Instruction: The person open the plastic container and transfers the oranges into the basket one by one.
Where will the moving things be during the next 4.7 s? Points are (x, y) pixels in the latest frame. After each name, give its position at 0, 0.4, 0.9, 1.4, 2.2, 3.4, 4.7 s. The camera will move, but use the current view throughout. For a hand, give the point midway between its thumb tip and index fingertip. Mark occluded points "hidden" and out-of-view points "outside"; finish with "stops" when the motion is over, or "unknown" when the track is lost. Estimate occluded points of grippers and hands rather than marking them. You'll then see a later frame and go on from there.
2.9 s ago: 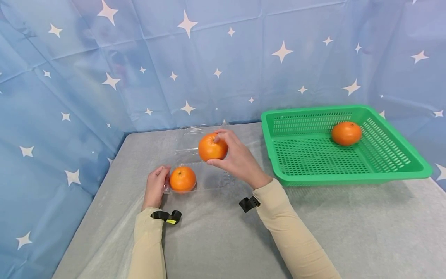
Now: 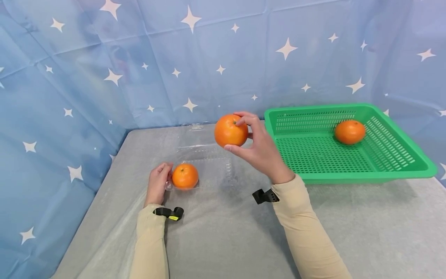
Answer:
orange: (231, 132) (226, 134) (224, 138) (226, 141) (231, 142) (243, 143) (245, 143)
right hand: (237, 137) (232, 139) (229, 143) (230, 146) (235, 148) (247, 149) (250, 151)

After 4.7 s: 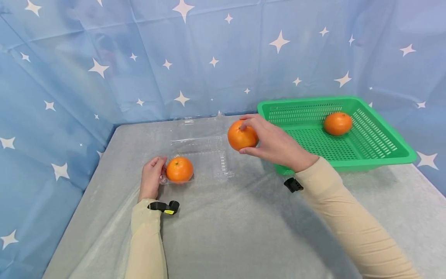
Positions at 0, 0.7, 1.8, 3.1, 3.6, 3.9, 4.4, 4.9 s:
orange: (243, 136) (246, 138) (245, 137) (258, 123) (266, 118) (271, 115) (279, 117) (286, 117)
right hand: (248, 143) (250, 145) (250, 143) (263, 126) (269, 120) (275, 116) (282, 117) (290, 120)

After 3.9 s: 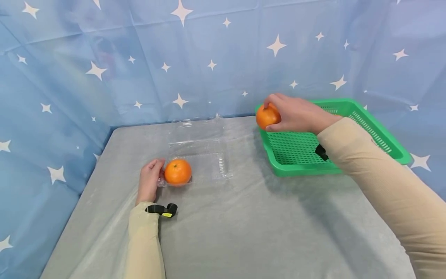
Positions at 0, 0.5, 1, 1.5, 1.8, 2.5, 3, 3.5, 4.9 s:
orange: (268, 118) (276, 119) (283, 120) (291, 122) (292, 122) (295, 122) (298, 123) (299, 123) (302, 128)
right hand: (273, 119) (280, 119) (287, 122) (293, 123) (294, 123) (298, 121) (301, 121) (303, 121) (305, 125)

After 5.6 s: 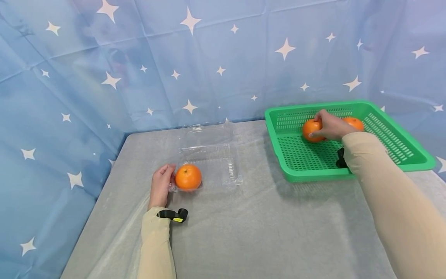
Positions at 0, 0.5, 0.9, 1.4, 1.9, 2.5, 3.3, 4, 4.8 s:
right hand: (319, 128) (322, 129) (323, 129) (325, 128) (328, 127) (327, 130) (325, 124) (310, 115) (277, 119)

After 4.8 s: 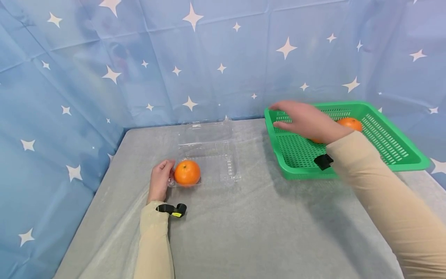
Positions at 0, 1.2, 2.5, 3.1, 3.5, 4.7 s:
right hand: (277, 118) (226, 146) (195, 167) (193, 173) stops

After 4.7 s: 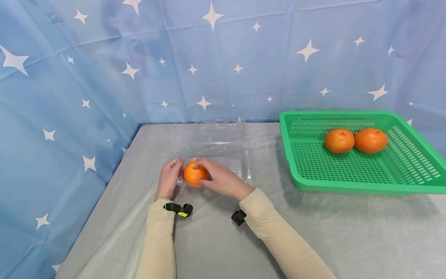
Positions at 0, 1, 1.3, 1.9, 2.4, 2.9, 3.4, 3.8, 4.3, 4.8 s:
orange: (197, 174) (198, 174) (198, 175) (199, 174) (199, 174) (199, 175) (201, 174) (202, 171) (203, 165) (205, 162)
right hand: (203, 176) (203, 178) (204, 179) (204, 178) (203, 176) (203, 177) (205, 177) (206, 174) (206, 170) (210, 167)

